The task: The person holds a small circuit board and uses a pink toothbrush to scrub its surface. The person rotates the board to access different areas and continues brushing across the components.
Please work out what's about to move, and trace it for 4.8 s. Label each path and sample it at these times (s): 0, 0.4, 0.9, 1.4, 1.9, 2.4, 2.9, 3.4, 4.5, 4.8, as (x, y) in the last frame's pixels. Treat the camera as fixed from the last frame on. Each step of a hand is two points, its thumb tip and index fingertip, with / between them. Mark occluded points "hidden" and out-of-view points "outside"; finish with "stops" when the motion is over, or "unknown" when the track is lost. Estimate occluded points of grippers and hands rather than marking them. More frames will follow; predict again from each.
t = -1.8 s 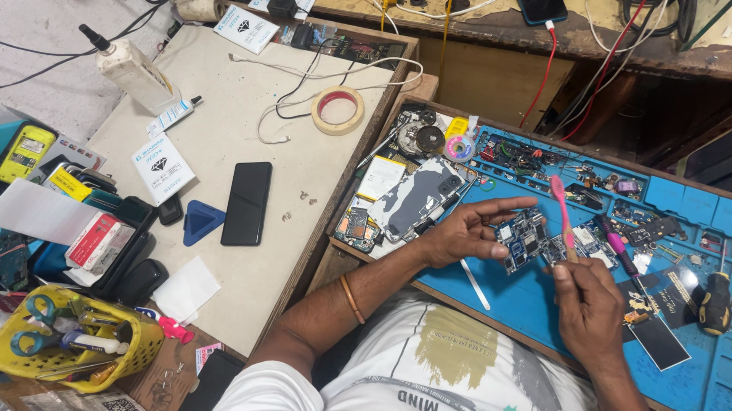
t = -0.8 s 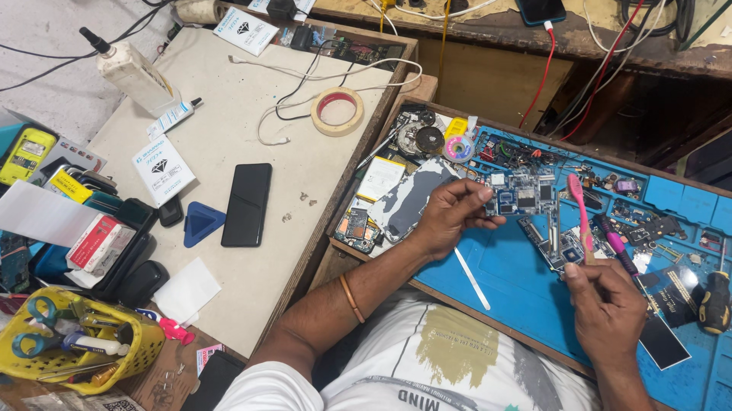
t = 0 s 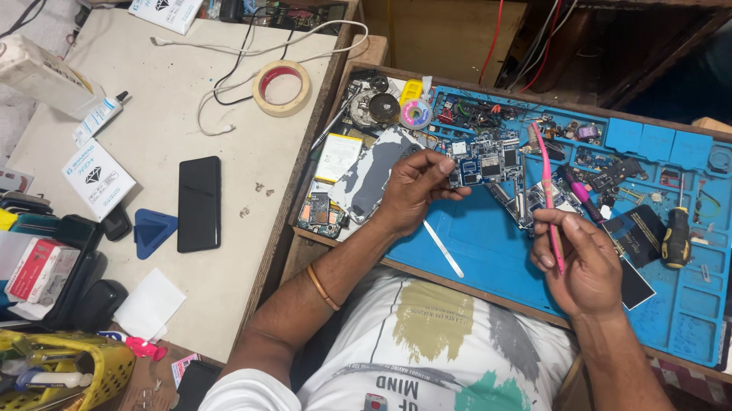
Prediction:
small blue circuit board: (488, 161) (498, 180) (498, 182) (499, 183) (498, 183) (497, 185) (496, 187) (500, 183) (511, 230) (509, 226)
pink toothbrush: (548, 192) (519, 192) (525, 190) (526, 190) (528, 189) (531, 190) (528, 190) (525, 190) (544, 184) (543, 184)
left hand: (445, 164)/(453, 170) (455, 176)/(460, 181) (453, 169)/(466, 163) (454, 177)/(460, 174) (457, 179)/(464, 142) (455, 181)/(463, 164) (455, 180)/(463, 164) (457, 177)/(470, 176) (478, 217)/(484, 221) (476, 210)/(481, 217)
right hand: (573, 220)/(541, 214) (529, 233)/(513, 232) (527, 232)/(511, 232) (527, 232)/(513, 234) (528, 231)/(513, 233) (531, 232)/(516, 233) (528, 233)/(513, 235) (526, 235)/(511, 236) (546, 226)/(537, 235) (534, 232)/(529, 230)

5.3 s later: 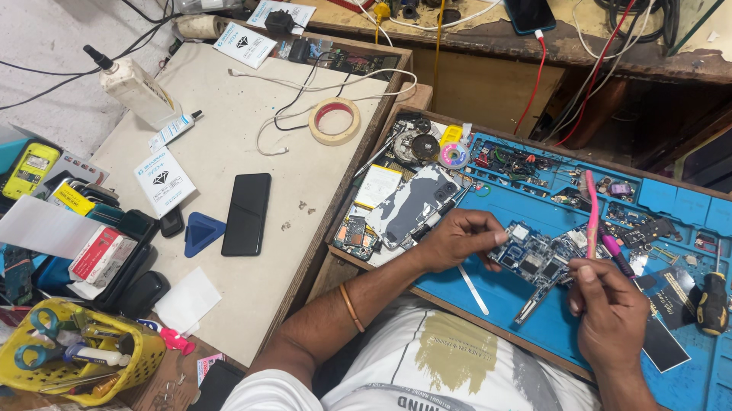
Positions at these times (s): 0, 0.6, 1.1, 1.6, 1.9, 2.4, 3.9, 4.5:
small blue circuit board: (534, 258) (538, 268) (539, 267) (535, 268) (534, 269) (536, 269) (505, 236) (502, 242)
pink toothbrush: (592, 227) (578, 229) (586, 229) (584, 227) (582, 228) (583, 229) (539, 239) (553, 237)
left hand: (499, 238)/(503, 245) (507, 251)/(512, 257) (507, 257)/(517, 260) (505, 249)/(517, 256) (505, 253)/(518, 259) (506, 252)/(515, 260) (483, 255)/(507, 224) (484, 281)/(508, 219)
right hand: (584, 271)/(571, 266) (568, 274)/(561, 271) (572, 278)/(566, 274) (573, 278)/(567, 272) (572, 278)/(565, 272) (570, 276)/(564, 273) (555, 283)/(541, 292) (537, 283)/(541, 274)

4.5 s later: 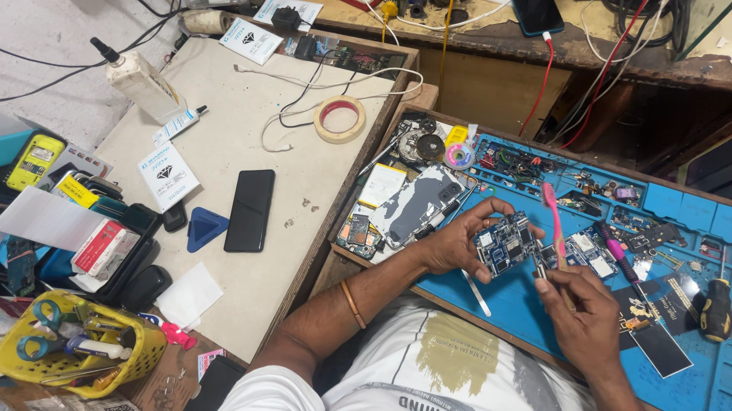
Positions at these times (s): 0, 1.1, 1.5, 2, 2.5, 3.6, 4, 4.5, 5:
small blue circuit board: (507, 243) (494, 211) (497, 224) (481, 213) (476, 213) (488, 224) (500, 237) (502, 238) (497, 227)
pink toothbrush: (558, 239) (554, 246) (534, 257) (554, 256) (544, 256) (552, 254) (527, 266) (530, 266) (537, 255)
left hand: (488, 282)/(514, 220) (486, 239)/(507, 177) (461, 221)/(522, 211) (445, 178)/(506, 220) (447, 179)/(521, 223) (453, 193)/(515, 232) (469, 227)/(530, 226) (474, 235)/(532, 226) (491, 259)/(522, 205)
right hand: (541, 284)/(545, 276) (561, 281)/(568, 249) (544, 293)/(550, 264) (567, 284)/(575, 263) (560, 286)/(563, 262) (565, 285)/(572, 260) (541, 297)/(546, 273) (544, 294)/(550, 268) (549, 286)/(553, 262)

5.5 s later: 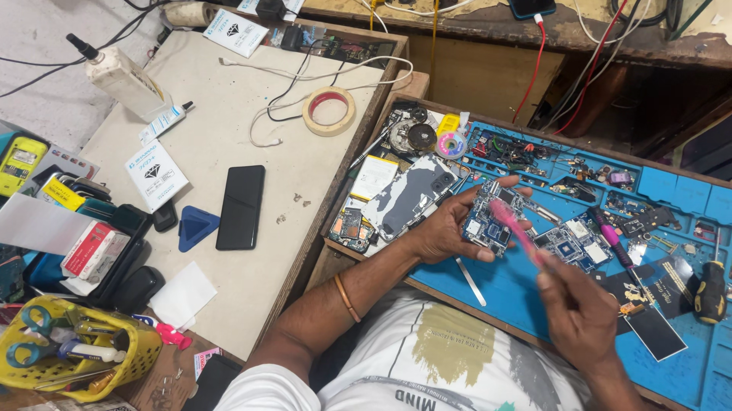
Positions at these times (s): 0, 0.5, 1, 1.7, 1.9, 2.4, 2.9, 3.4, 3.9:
small blue circuit board: (494, 218) (483, 206) (480, 194) (482, 215) (490, 240) (505, 215) (482, 217) (473, 194) (468, 191)
pink toothbrush: (530, 248) (538, 241) (518, 270) (539, 250) (524, 253) (534, 243) (529, 248) (519, 252) (523, 255)
left hand: (493, 261)/(516, 180) (470, 234)/(512, 174) (444, 165)/(509, 193) (453, 182)/(503, 214) (470, 208)/(511, 246) (479, 195)/(510, 231) (466, 236)/(503, 206) (476, 233)/(487, 165) (460, 214)/(486, 164)
right hand: (542, 277)/(548, 252) (551, 274)/(558, 249) (537, 292)/(538, 269) (553, 278)/(561, 255) (539, 285)/(545, 261) (552, 270)/(554, 253) (548, 278)/(551, 261) (536, 282)/(542, 263) (538, 285)/(543, 261)

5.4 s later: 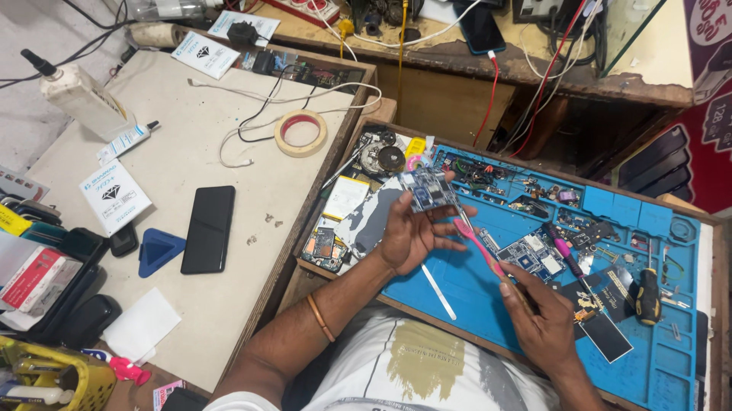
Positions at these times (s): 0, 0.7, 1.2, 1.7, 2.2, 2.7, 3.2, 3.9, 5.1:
small blue circuit board: (430, 190) (437, 191) (443, 195) (440, 194) (428, 184) (434, 187) (456, 226) (479, 247) (491, 223)
pink toothbrush: (491, 261) (495, 252) (500, 250) (498, 252) (495, 262) (491, 261) (521, 235) (503, 245) (530, 233)
left hand: (404, 190)/(449, 174) (410, 191)/(456, 176) (418, 196)/(464, 180) (412, 189)/(463, 183) (398, 180)/(456, 180) (401, 177)/(463, 188) (438, 244)/(481, 211) (458, 269)/(500, 226) (450, 211)/(472, 220)
right hand: (505, 288)/(507, 264) (508, 282)/(511, 256) (510, 278)/(514, 252) (509, 281)/(512, 255) (508, 287)/(511, 264) (505, 289)/(508, 263) (525, 276)/(521, 257) (498, 287)/(502, 278) (519, 273)/(525, 274)

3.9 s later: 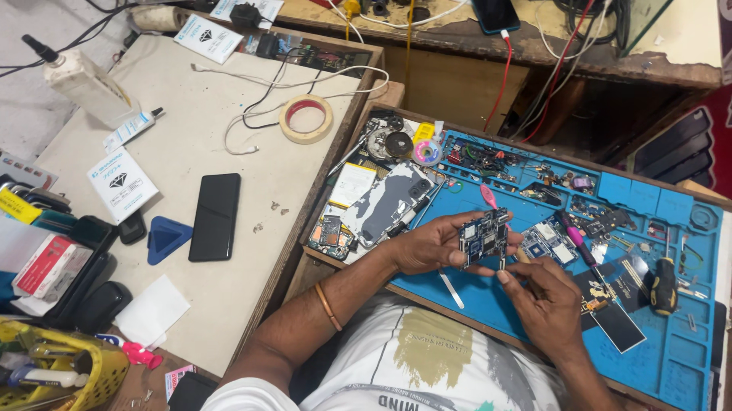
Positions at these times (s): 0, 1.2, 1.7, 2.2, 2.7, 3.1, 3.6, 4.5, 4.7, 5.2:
small blue circuit board: (485, 236) (498, 212) (498, 214) (506, 223) (506, 222) (506, 224) (498, 225) (505, 234) (512, 260) (505, 262)
pink toothbrush: (509, 234) (538, 222) (534, 228) (515, 232) (518, 231) (516, 233) (522, 230) (543, 223) (556, 214) (537, 219)
left hand: (463, 259)/(506, 215) (455, 199)/(478, 209) (461, 209)/(474, 214) (465, 214)/(475, 215) (463, 212)/(476, 209) (464, 213)/(476, 210) (466, 221)/(483, 195) (469, 231)/(485, 208) (474, 254)/(496, 235) (474, 259)/(497, 241)
right hand: (503, 277)/(507, 268) (525, 263)/(532, 264) (526, 264)/(526, 268) (518, 268)/(513, 270) (532, 261)/(519, 268) (525, 263)/(515, 270) (523, 262)/(520, 258) (533, 257)/(538, 249) (551, 259)/(544, 249) (538, 262)/(531, 258)

